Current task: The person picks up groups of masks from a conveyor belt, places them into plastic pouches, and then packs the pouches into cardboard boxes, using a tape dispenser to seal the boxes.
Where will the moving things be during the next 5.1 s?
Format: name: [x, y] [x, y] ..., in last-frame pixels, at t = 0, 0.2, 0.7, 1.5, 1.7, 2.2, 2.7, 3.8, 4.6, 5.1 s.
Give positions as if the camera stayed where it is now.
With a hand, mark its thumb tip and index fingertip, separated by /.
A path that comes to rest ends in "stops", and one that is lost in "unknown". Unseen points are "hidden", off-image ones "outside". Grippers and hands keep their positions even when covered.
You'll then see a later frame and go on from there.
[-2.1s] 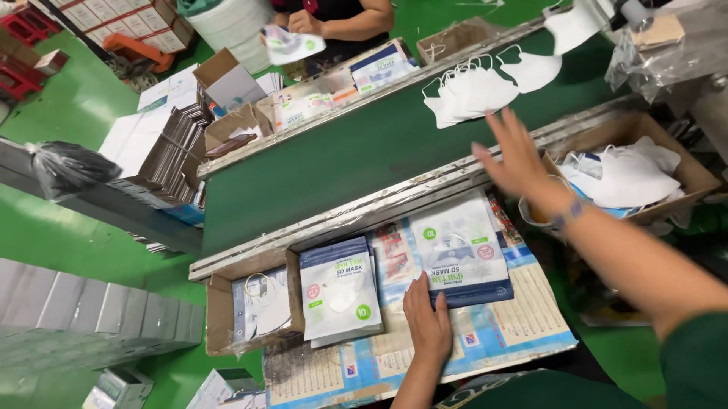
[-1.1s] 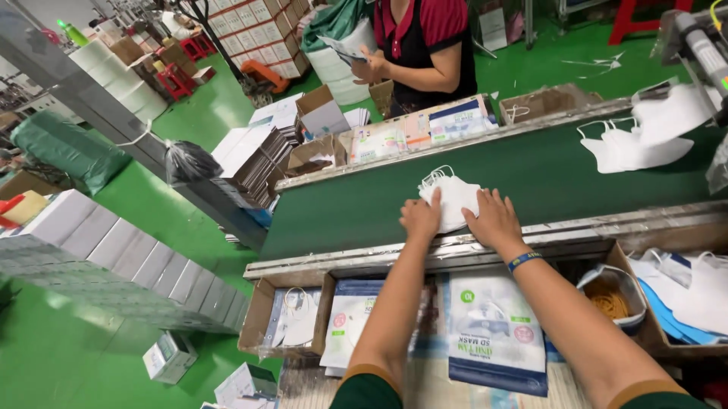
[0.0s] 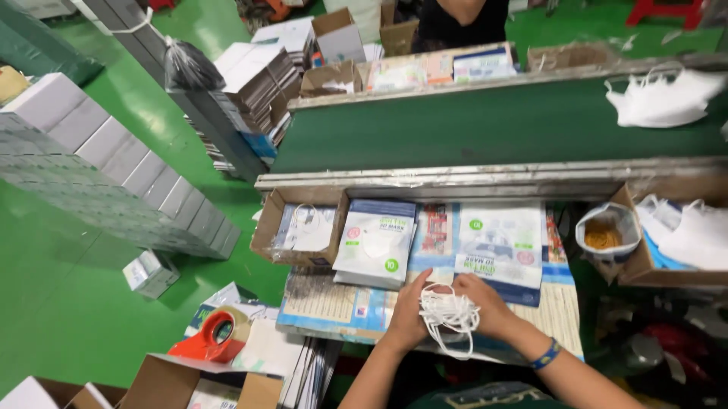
bunch of white face masks: [449, 312] [458, 312] [444, 317] [502, 353] [513, 373] [470, 297] hidden hidden hidden hidden
white and navy mask pouch: [499, 250] [499, 250] [499, 250] [498, 241] [512, 254] [542, 273] [498, 325] [451, 301] [406, 253] [429, 307]
stack of filled mask pouches: [375, 243] [375, 243] [375, 243] [375, 243] [375, 243] [375, 243] [375, 243] [375, 243] [407, 243] [423, 295]
left hand: [446, 312]/[429, 269] [446, 312]/[429, 270] [441, 323]/[444, 305] [493, 351]/[489, 296] [500, 366]/[498, 311] [466, 286]/[466, 278] [466, 331]/[482, 326] [415, 262]/[399, 238] [407, 269]/[369, 239] [424, 330]/[398, 299]
right hand: [446, 317]/[442, 296] [458, 312]/[454, 297] [503, 298]/[493, 282] [496, 287]/[492, 271] [500, 284]/[493, 277] [492, 287]/[487, 265] [459, 351]/[442, 314] [462, 252]/[458, 251] [416, 259]/[415, 248] [446, 334]/[436, 301]

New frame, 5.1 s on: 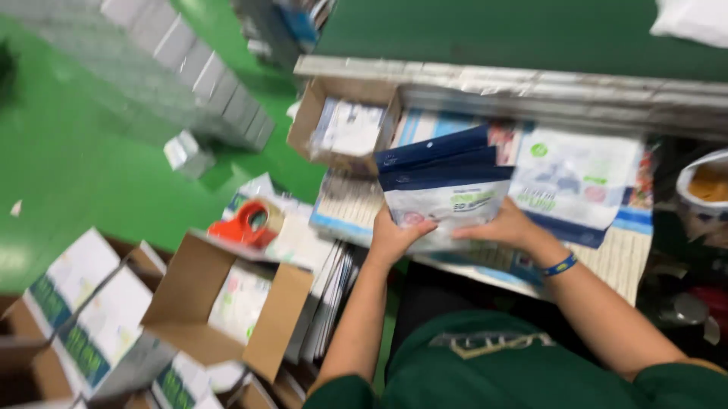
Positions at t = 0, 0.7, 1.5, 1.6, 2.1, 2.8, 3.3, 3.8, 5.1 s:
white and navy mask pouch: [446, 204] [181, 319] [168, 322] [121, 341] [121, 341] hidden hidden hidden hidden
stack of filled mask pouches: [441, 191] [191, 312] [173, 321] [123, 342] [123, 342] hidden hidden hidden hidden
white cardboard box: [227, 304] [227, 304] [227, 304] [227, 304] [221, 296] [201, 302] [213, 288] [232, 271] [232, 271]
orange tape dispenser: [247, 225] [247, 225] [247, 225] [247, 225] [247, 225] [247, 225] [247, 225] [242, 212] [198, 247]
left hand: [432, 226]/[411, 192] [181, 309]/[183, 277] [243, 291]/[222, 278] [199, 341]/[165, 344] [298, 333]/[250, 294] [220, 325]/[125, 310] [216, 305]/[177, 301] [200, 309]/[193, 302] [159, 263]/[187, 250]
right hand: [455, 233]/[451, 200] [398, 292]/[373, 278] [246, 274]/[224, 256] [250, 274]/[225, 258] [235, 262]/[219, 242] [222, 279]/[235, 275] [212, 272]/[218, 262] [261, 224]/[265, 211] [199, 249]/[230, 239]

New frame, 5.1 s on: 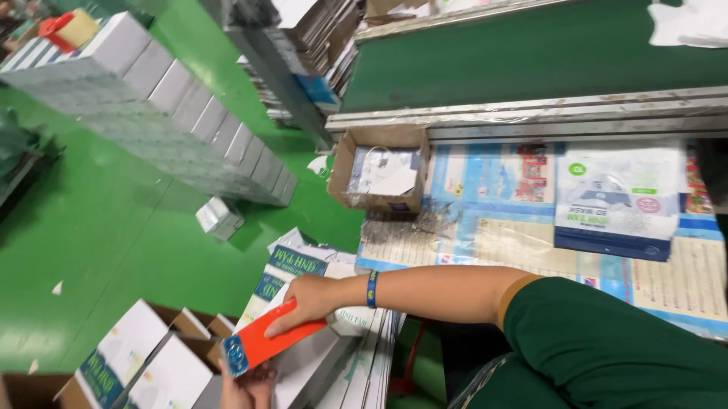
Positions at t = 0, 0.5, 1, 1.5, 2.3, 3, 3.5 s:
orange tape dispenser: [276, 333] [273, 341] [291, 326] [295, 330] [298, 327] [362, 270] [289, 270]
left hand: [218, 359]/[244, 341] [227, 370]/[243, 376] outside/[235, 408] [300, 386]/[289, 382] [249, 386]/[248, 360] [251, 384]/[232, 371] [262, 383]/[231, 372]
right hand: [276, 335]/[300, 321] [276, 342]/[292, 327] [280, 332]/[307, 311] [281, 347]/[313, 314] [280, 339]/[313, 308] [323, 263]/[337, 264] [290, 284]/[306, 279]

